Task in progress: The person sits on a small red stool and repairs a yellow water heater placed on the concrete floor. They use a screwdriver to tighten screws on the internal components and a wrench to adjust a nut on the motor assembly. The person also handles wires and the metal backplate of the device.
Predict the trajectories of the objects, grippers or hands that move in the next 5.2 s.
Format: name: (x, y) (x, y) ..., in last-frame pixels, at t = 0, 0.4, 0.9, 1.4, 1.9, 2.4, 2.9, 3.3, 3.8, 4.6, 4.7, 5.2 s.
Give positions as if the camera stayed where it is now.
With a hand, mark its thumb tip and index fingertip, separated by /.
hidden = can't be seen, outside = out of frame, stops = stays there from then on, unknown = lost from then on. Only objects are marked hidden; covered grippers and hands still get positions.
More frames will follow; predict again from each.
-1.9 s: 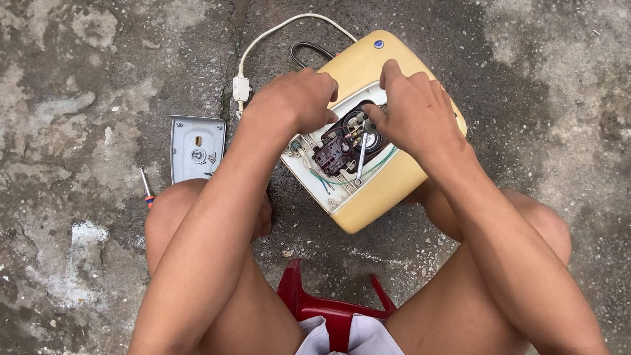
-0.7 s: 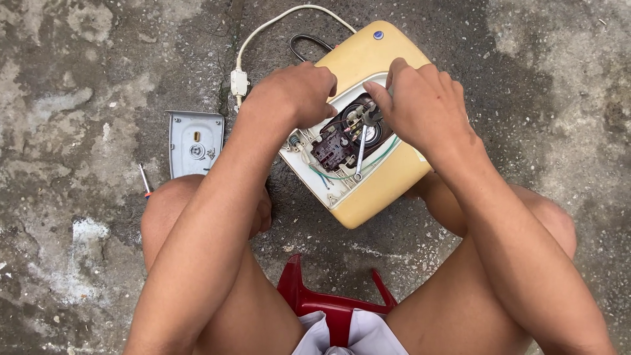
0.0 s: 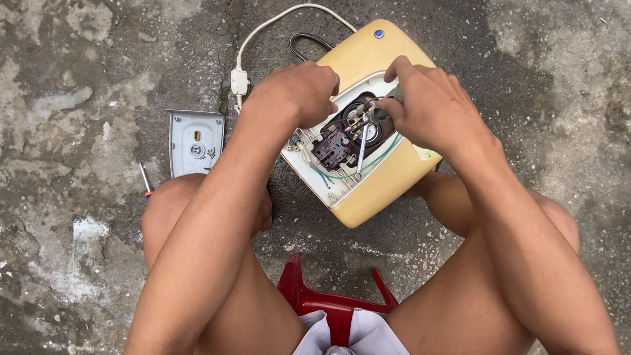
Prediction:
right hand: (387, 104)/(396, 80) (373, 110)/(404, 111) (365, 81)/(408, 71) (377, 108)/(381, 85) (382, 88)/(399, 71) (366, 80)/(405, 83) (369, 71)/(412, 90) (369, 90)/(396, 66) (389, 95)/(395, 72) (390, 113)/(389, 72) (366, 101)/(394, 74) (370, 101)/(399, 75)

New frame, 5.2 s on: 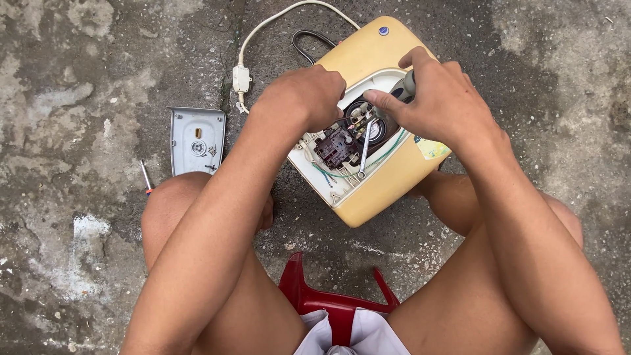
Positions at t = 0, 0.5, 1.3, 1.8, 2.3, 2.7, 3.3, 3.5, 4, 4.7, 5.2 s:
large gray-handled screwdriver: (396, 96) (395, 98) (386, 99) (383, 99) (382, 102) (380, 104) (377, 107) (378, 98) (375, 109) (380, 97) (387, 104)
left hand: (339, 116)/(328, 104) (341, 117)/(328, 106) (344, 120)/(327, 106) (342, 119)/(327, 105) (344, 121)/(329, 104) (343, 121)/(328, 105) (343, 120)/(328, 103) (341, 120)/(326, 101) (322, 109)/(327, 106) (329, 114)/(325, 103) (342, 117)/(329, 101)
right hand: (375, 97)/(404, 72) (366, 100)/(400, 55) (379, 106)/(391, 67) (387, 95)/(390, 78) (382, 105)/(389, 84) (366, 80)/(401, 67) (363, 81)/(409, 76) (378, 95)/(384, 64) (370, 84)/(401, 65) (388, 102)/(386, 72) (385, 108)/(387, 68)

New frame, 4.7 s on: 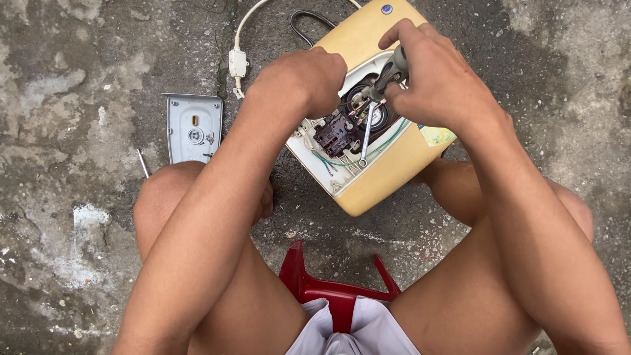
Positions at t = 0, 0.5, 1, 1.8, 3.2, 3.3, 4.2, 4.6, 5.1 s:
large gray-handled screwdriver: (383, 82) (390, 90) (379, 102) (381, 82) (367, 69) (370, 70) (428, 60) (438, 57) hidden
small metal screw: hidden hidden hidden hidden hidden hidden (358, 107) (356, 110) (143, 146)
left hand: (329, 101)/(324, 89) (342, 104)/(328, 87) (344, 106)/(330, 86) (374, 110)/(362, 97) (379, 102)/(357, 82) (376, 101)/(357, 87) (350, 123)/(354, 86) (357, 119)/(346, 114) (144, 142)/(142, 149)
right hand: (391, 87)/(389, 55) (388, 94)/(390, 51) (378, 44)/(422, 27) (364, 53)/(390, 56) (375, 81)/(392, 54) (360, 84)/(388, 42) (453, 20)/(480, 44) (476, 10)/(492, 31) unknown

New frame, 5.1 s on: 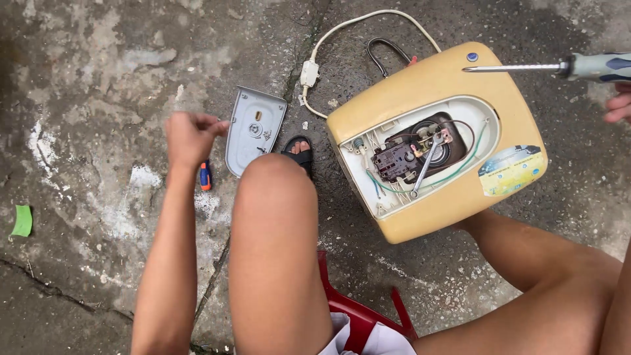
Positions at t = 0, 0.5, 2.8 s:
small metal screw: (226, 124) (250, 153) (262, 150)
left hand: (228, 121)/(224, 127) (253, 149)/(249, 159) (223, 116)/(221, 128)

